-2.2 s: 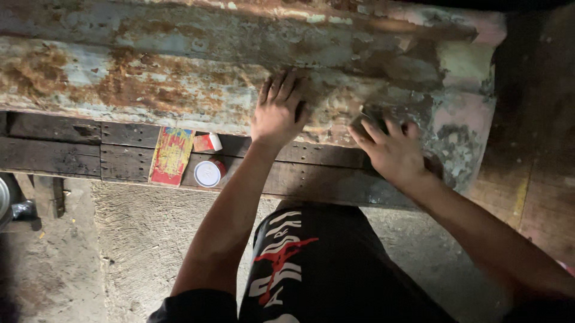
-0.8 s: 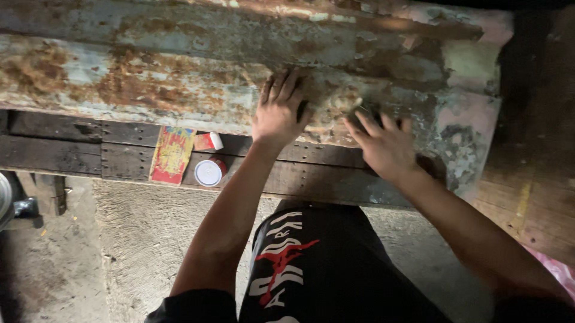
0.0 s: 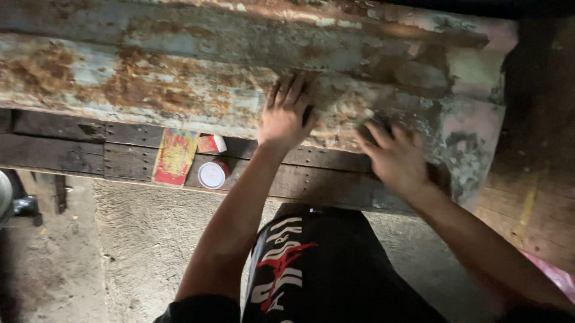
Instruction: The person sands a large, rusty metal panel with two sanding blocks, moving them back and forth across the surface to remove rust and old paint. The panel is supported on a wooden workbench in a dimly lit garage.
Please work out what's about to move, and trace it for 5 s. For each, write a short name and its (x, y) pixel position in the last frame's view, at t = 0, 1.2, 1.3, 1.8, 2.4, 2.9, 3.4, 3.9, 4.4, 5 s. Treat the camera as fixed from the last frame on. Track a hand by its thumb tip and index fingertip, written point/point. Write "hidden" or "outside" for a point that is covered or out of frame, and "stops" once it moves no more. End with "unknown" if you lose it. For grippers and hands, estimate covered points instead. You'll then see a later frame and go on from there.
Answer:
folded gray-green sandpaper: (376, 128) (362, 133) (370, 138) (424, 120) (429, 107) (409, 117) (364, 105) (388, 119) (471, 165) (457, 146)
left hand: (314, 112)/(311, 85) (309, 111)/(307, 98) (308, 112)/(306, 93) (312, 112)/(309, 87) (315, 112)/(313, 86) (311, 111)/(310, 83) (306, 112)/(305, 90) (306, 114)/(305, 88) (328, 110)/(328, 79) (385, 120)/(387, 82)
right hand: (377, 151)/(355, 133) (364, 163)/(347, 143) (368, 157)/(352, 142) (404, 144)/(416, 122) (409, 128)/(412, 104) (403, 135)/(402, 125) (357, 130)/(359, 107) (370, 150)/(375, 120) (460, 179)/(457, 171) (436, 162)/(443, 149)

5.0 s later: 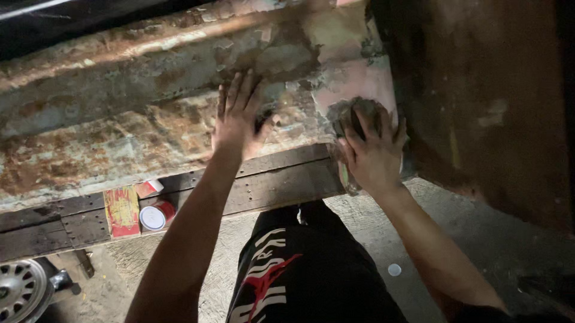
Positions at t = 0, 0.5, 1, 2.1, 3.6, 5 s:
folded gray-green sandpaper: (359, 118) (356, 112) (349, 120) (350, 113) (342, 131) (348, 110)
right hand: (343, 144)/(347, 127) (337, 138)/(342, 123) (330, 139)/(339, 121) (334, 139)/(340, 122) (335, 146)/(336, 123) (336, 141)/(339, 118)

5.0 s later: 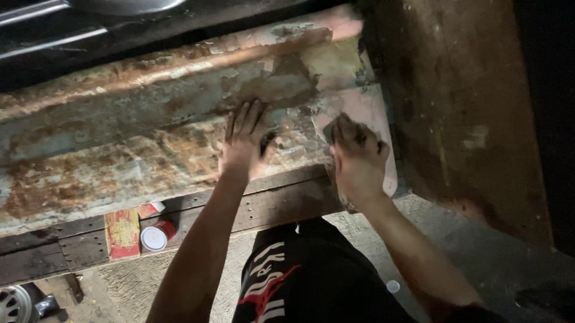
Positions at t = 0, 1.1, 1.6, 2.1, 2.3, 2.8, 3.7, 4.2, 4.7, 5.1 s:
folded gray-green sandpaper: (342, 131) (343, 130) (341, 140) (341, 157) (339, 132) (346, 146) (350, 135) (364, 120) (348, 121) (344, 134)
right hand: (333, 160)/(334, 139) (331, 162)/(329, 140) (331, 165)/(332, 143) (332, 168)/(331, 148) (333, 160)/(334, 140) (334, 167)/(334, 150) (339, 161)/(339, 162) (360, 143)/(360, 136) (346, 146)/(340, 128) (327, 165)/(337, 135)

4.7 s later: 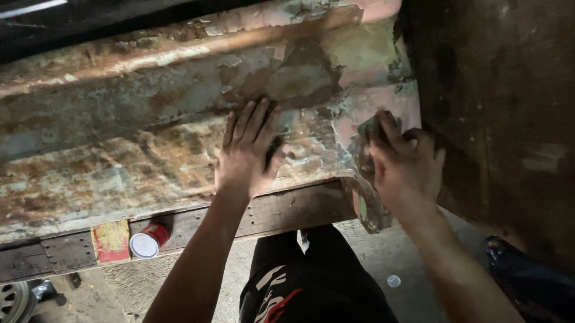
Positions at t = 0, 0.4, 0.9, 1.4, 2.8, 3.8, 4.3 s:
folded gray-green sandpaper: (377, 131) (372, 148) (366, 159) (372, 144) (298, 157) (294, 174) (304, 171)
left hand: (287, 146)/(276, 108) (284, 147)/(274, 107) (283, 147)/(273, 107) (276, 144)/(267, 108) (196, 157)/(170, 126) (197, 159)/(175, 127) (195, 163)/(176, 134)
right hand: (373, 162)/(366, 139) (348, 183)/(363, 148) (365, 176)/(357, 160) (364, 176)/(360, 160) (317, 184)/(298, 167) (305, 197)/(283, 183) (312, 195)/(294, 179)

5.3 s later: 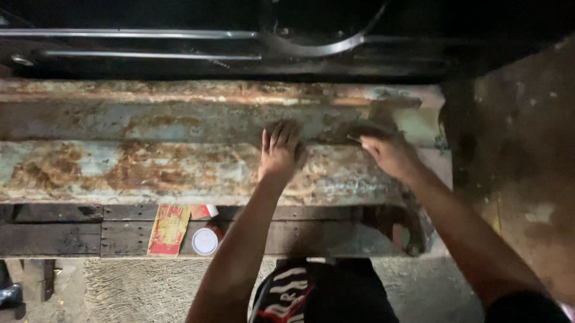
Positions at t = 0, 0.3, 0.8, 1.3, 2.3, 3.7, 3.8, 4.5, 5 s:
folded gray-green sandpaper: (367, 134) (366, 133) (377, 129) (368, 129) (368, 126) (359, 127) (355, 128) (395, 128) (379, 123)
right hand: (361, 144)/(356, 135) (364, 144)/(369, 143) (374, 144)/(375, 134) (369, 146)/(371, 134) (362, 137)/(356, 135) (354, 138)/(345, 133) (350, 137)/(339, 135) (376, 140)/(373, 133) (368, 132)/(372, 127)

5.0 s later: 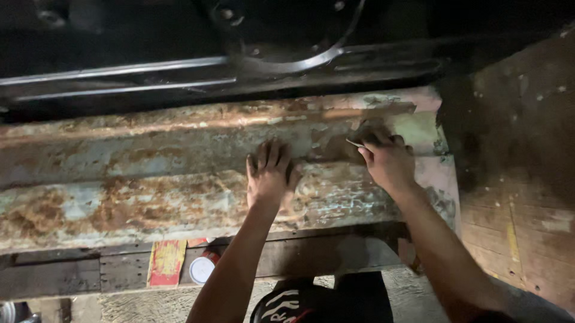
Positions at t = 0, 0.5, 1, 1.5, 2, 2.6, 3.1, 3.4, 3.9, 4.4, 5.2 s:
folded gray-green sandpaper: (370, 138) (369, 142) (371, 143) (372, 145) (349, 148) (351, 150) (353, 141) (358, 148) (351, 142) (356, 141) (357, 141)
right hand: (359, 148)/(364, 142) (354, 154)/(354, 154) (353, 163)/(350, 144) (358, 165)/(347, 155) (337, 168)/(330, 155) (326, 165)/(321, 151) (337, 161)/(326, 148) (339, 163)/(327, 148) (317, 170)/(328, 147) stops

